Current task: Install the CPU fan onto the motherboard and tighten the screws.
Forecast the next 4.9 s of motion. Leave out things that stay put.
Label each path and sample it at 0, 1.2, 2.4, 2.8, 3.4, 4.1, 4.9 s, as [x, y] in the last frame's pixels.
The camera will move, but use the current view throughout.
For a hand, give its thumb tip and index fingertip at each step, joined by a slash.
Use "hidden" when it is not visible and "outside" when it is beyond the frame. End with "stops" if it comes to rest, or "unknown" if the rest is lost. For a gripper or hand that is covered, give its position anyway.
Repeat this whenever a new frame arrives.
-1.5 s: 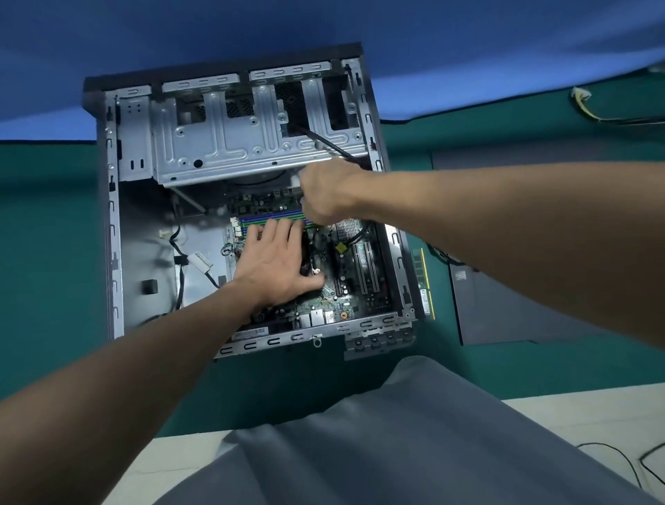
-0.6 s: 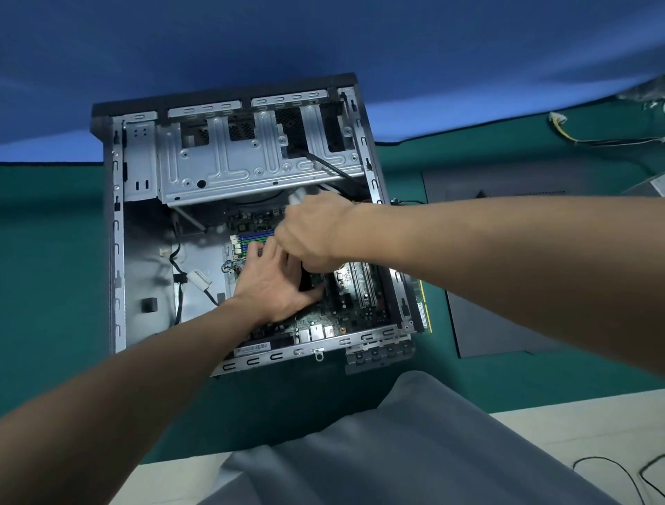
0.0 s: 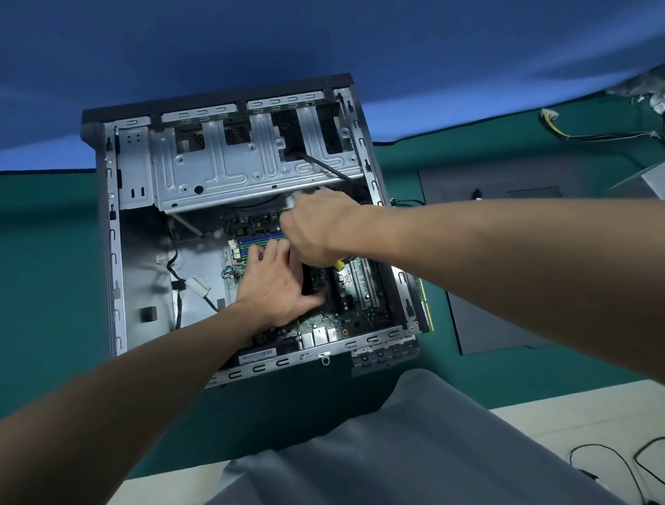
left hand: [330, 288]/[291, 257] [333, 289]/[290, 262] [330, 289]/[290, 276] [330, 288]/[292, 264] [330, 291]/[291, 273] [329, 288]/[300, 267] [333, 289]/[294, 263]
right hand: [304, 231]/[295, 220] [303, 218]/[299, 219] [299, 236]/[291, 233] [297, 222]/[296, 218] [303, 232]/[296, 218] [281, 252]/[294, 249] [303, 238]/[307, 228]

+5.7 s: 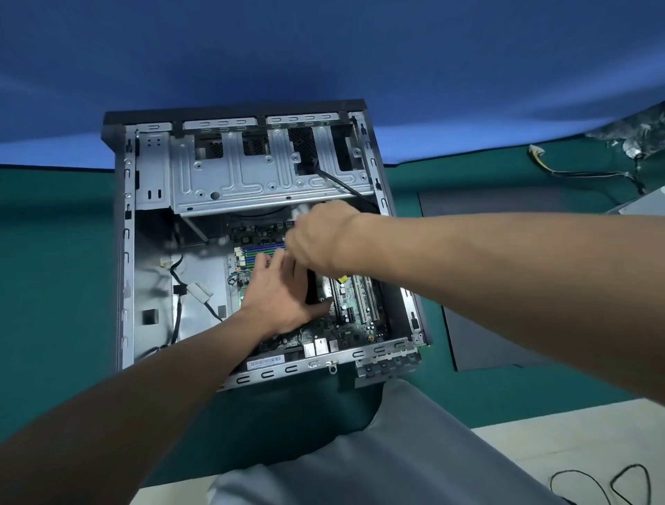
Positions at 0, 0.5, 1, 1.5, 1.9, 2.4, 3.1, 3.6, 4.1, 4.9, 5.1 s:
yellow-handled screwdriver: hidden hidden hidden hidden hidden hidden [353, 242] [351, 265] [344, 277] [333, 282] [331, 284]
left hand: [336, 302]/[301, 273] [335, 300]/[296, 265] [336, 300]/[297, 268] [338, 299]/[295, 268] [336, 300]/[301, 273] [337, 300]/[299, 269] [336, 297]/[292, 269] [327, 296]/[292, 263] [327, 302]/[293, 256] [328, 301]/[296, 267] [328, 305]/[294, 261]
right hand: [303, 243]/[291, 233] [329, 247]/[330, 250] [315, 238]/[318, 244] [322, 235]/[321, 227] [305, 259]/[327, 257] [311, 241]/[303, 236] [335, 228]/[355, 241] [343, 252]/[358, 266] [341, 255]/[355, 271] [326, 283]/[331, 289] [329, 272]/[341, 274]

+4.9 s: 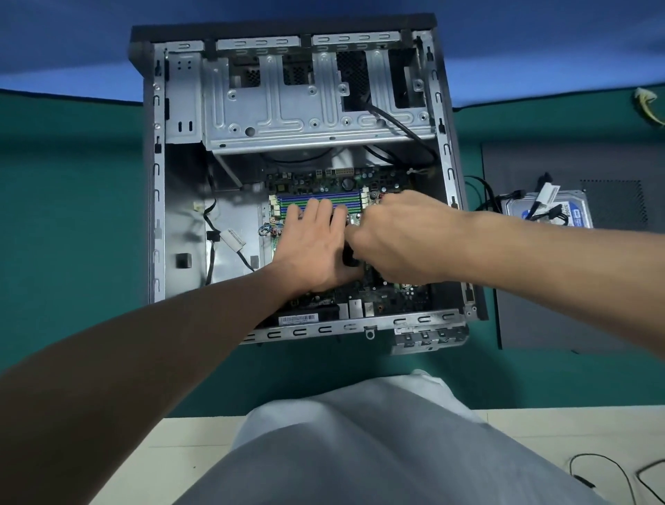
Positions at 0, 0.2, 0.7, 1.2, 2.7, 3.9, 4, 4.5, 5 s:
yellow-handled screwdriver: [378, 240] [375, 241] [375, 239] hidden hidden [363, 256] [363, 254] [360, 256] [359, 261]
right hand: [370, 240]/[376, 247] [374, 228]/[388, 230] [380, 228]/[392, 231] [357, 241]/[367, 251] [363, 231]/[366, 233] [377, 248]/[390, 252] [372, 233]/[388, 241] [364, 234]/[376, 244] [371, 247]/[387, 255]

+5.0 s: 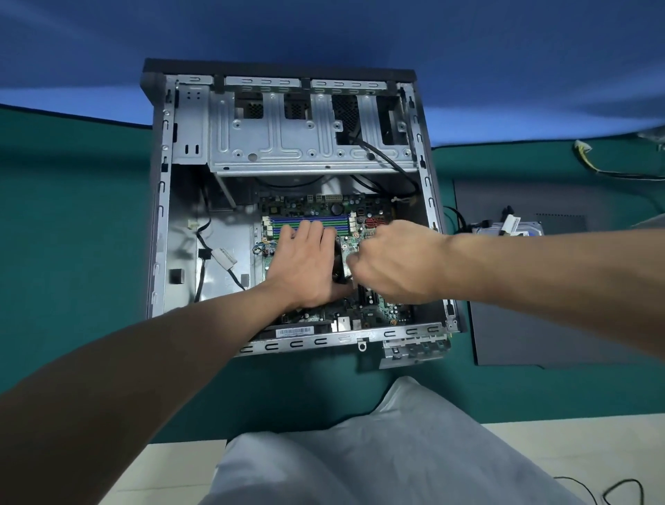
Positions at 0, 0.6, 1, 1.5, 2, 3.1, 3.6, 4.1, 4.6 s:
yellow-handled screwdriver: [353, 276] [352, 272] [353, 271] [355, 270] [356, 270] hidden [354, 267] [353, 267] [361, 263]
right hand: [364, 264]/[378, 271] [359, 254]/[364, 258] [349, 264]/[364, 273] [352, 261]/[359, 264] [357, 243]/[359, 244] [354, 256]/[350, 254] [362, 257]/[359, 234] [360, 245]/[361, 236] [364, 248]/[371, 241]

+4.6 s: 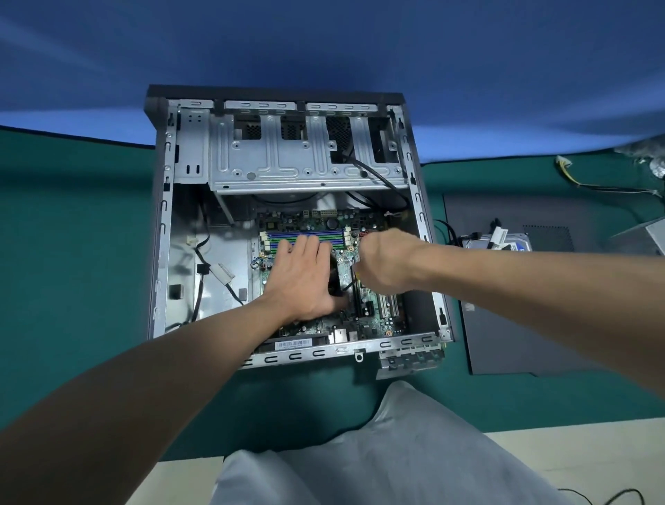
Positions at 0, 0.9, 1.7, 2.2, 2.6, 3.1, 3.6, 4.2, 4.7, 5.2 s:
yellow-handled screwdriver: [356, 277] [349, 286] [360, 275] [359, 277] [354, 282] [350, 285] [347, 288] [346, 287] [354, 283] [346, 289]
right hand: [359, 263]/[365, 255] [351, 269]/[363, 275] [367, 271]/[367, 261] [363, 264]/[370, 258] [359, 258]/[367, 261] [355, 266]/[361, 269] [354, 266]/[354, 265] [356, 263]/[356, 255] [365, 260]/[371, 267] [350, 266]/[350, 266]

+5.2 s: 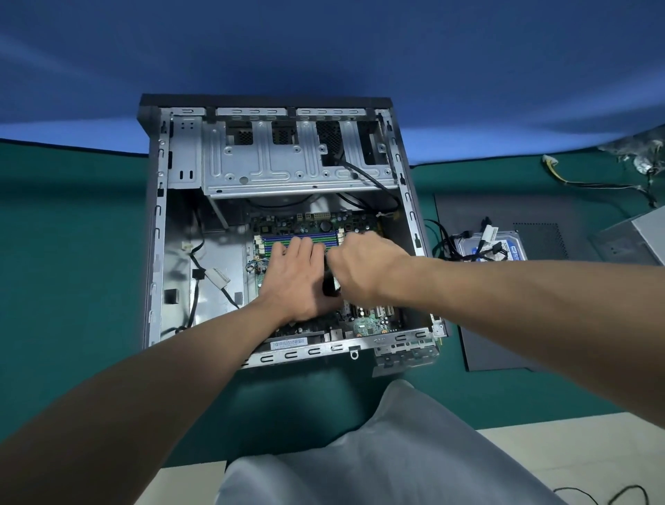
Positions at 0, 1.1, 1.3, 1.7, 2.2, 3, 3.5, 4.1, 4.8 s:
right hand: [343, 265]/[343, 265] [341, 265]/[349, 265] [346, 270]/[345, 258] [346, 259]/[347, 253] [342, 261]/[342, 255] [335, 274]/[327, 260] [347, 260]/[340, 250] [333, 268]/[347, 270] [344, 264]/[357, 266]

